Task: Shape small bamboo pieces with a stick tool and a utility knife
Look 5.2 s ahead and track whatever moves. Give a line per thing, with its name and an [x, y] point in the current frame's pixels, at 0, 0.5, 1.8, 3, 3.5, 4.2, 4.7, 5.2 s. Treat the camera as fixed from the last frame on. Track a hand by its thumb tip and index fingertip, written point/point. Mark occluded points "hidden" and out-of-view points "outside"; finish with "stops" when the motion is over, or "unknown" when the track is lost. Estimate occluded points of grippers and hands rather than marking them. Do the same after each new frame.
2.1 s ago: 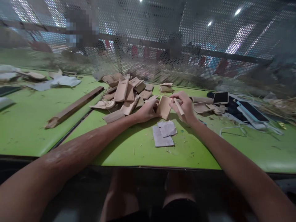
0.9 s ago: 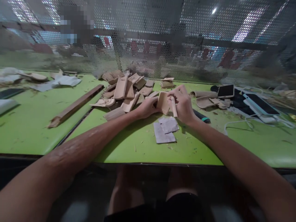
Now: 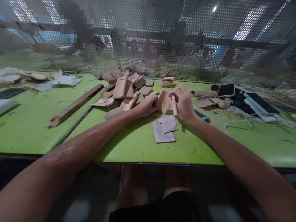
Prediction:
curved bamboo piece: [163, 102] [162, 103] [163, 102] [164, 103] [160, 106] [159, 108] stops
thin bamboo stick: [174, 105] [172, 108] [186, 99] [173, 107] stops
black and teal utility knife: [201, 115] [201, 115] [201, 115] [186, 107] [179, 99] [182, 107] [181, 109] [181, 111]
left hand: [158, 109]/[159, 105] [158, 111]/[159, 107] [156, 110]/[160, 103] [161, 105]/[161, 102] [159, 101]/[160, 102] [160, 102]/[161, 104] stops
right hand: [168, 97]/[169, 99] [167, 97]/[167, 100] [181, 93]/[179, 91] [191, 111]/[194, 110] [185, 103]/[181, 98] [186, 110]/[182, 107] [186, 113]/[181, 109] [186, 113]/[181, 110]

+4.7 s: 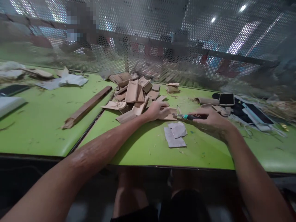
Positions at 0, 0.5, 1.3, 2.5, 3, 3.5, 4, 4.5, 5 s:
curved bamboo piece: [168, 114] [167, 114] hidden [165, 115] [163, 116] [163, 117] [163, 116] [165, 117] [165, 119]
black and teal utility knife: [191, 117] [191, 118] [188, 119] [189, 117] [191, 117] [194, 112] [197, 112] [195, 116] [196, 112]
right hand: [193, 120]/[188, 116] [193, 119]/[188, 116] [190, 121]/[185, 116] [190, 120]/[185, 114] [191, 119]/[186, 114] [194, 113]/[189, 109] [195, 110]/[190, 108] [192, 116]/[190, 118] [193, 111]/[192, 114]

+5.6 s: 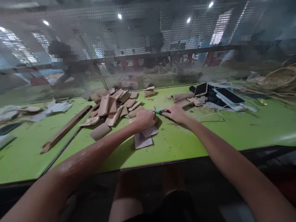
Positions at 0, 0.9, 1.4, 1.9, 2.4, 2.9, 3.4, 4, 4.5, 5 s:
black and teal utility knife: [162, 112] [165, 111] [162, 112] [164, 111] [162, 111] [163, 112] [163, 112] [167, 107] [170, 103] [172, 104]

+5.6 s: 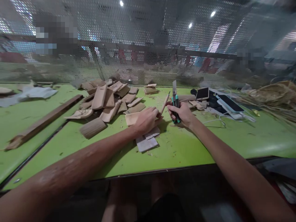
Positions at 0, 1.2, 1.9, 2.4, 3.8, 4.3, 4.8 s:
left hand: [161, 116]/[157, 117] [164, 118]/[158, 120] [163, 116]/[160, 115] [157, 111]/[159, 110] [158, 108]/[159, 108] [159, 108]/[159, 111] [159, 108]/[159, 112]
right hand: [166, 106]/[169, 107] [165, 106]/[170, 107] [163, 107]/[169, 108] [163, 108]/[167, 109] [168, 111]/[170, 112] [172, 111]/[172, 111] [172, 111]/[173, 112]

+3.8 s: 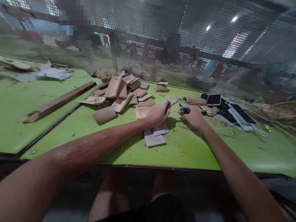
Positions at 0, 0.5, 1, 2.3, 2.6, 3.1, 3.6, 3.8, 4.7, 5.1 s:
black and teal utility knife: [185, 109] [186, 108] [184, 108] [186, 108] [184, 110] [186, 108] [186, 107] [189, 105] [192, 106] [193, 105]
right hand: [178, 113]/[180, 113] [182, 113]/[182, 114] [182, 113]/[182, 115] [181, 112]/[181, 113] [181, 115]/[179, 116] [183, 112]/[184, 114] [180, 110]/[180, 111] [182, 107]/[182, 105] [192, 105]/[187, 104] [192, 104]/[187, 104]

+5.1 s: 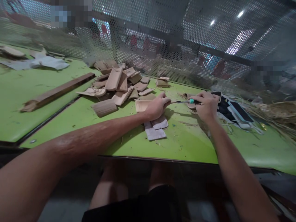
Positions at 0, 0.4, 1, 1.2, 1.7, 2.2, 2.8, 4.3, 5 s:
black and teal utility knife: [194, 101] [194, 102] [193, 103] [193, 103] [193, 104] [193, 104] [191, 104] [182, 104] [181, 105]
right hand: [193, 101]/[188, 100] [193, 101]/[188, 100] [193, 103]/[186, 102] [194, 103]/[187, 102] [194, 105]/[187, 102] [193, 104]/[186, 102] [191, 107]/[185, 103] [178, 107]/[177, 108] [177, 109]/[175, 109]

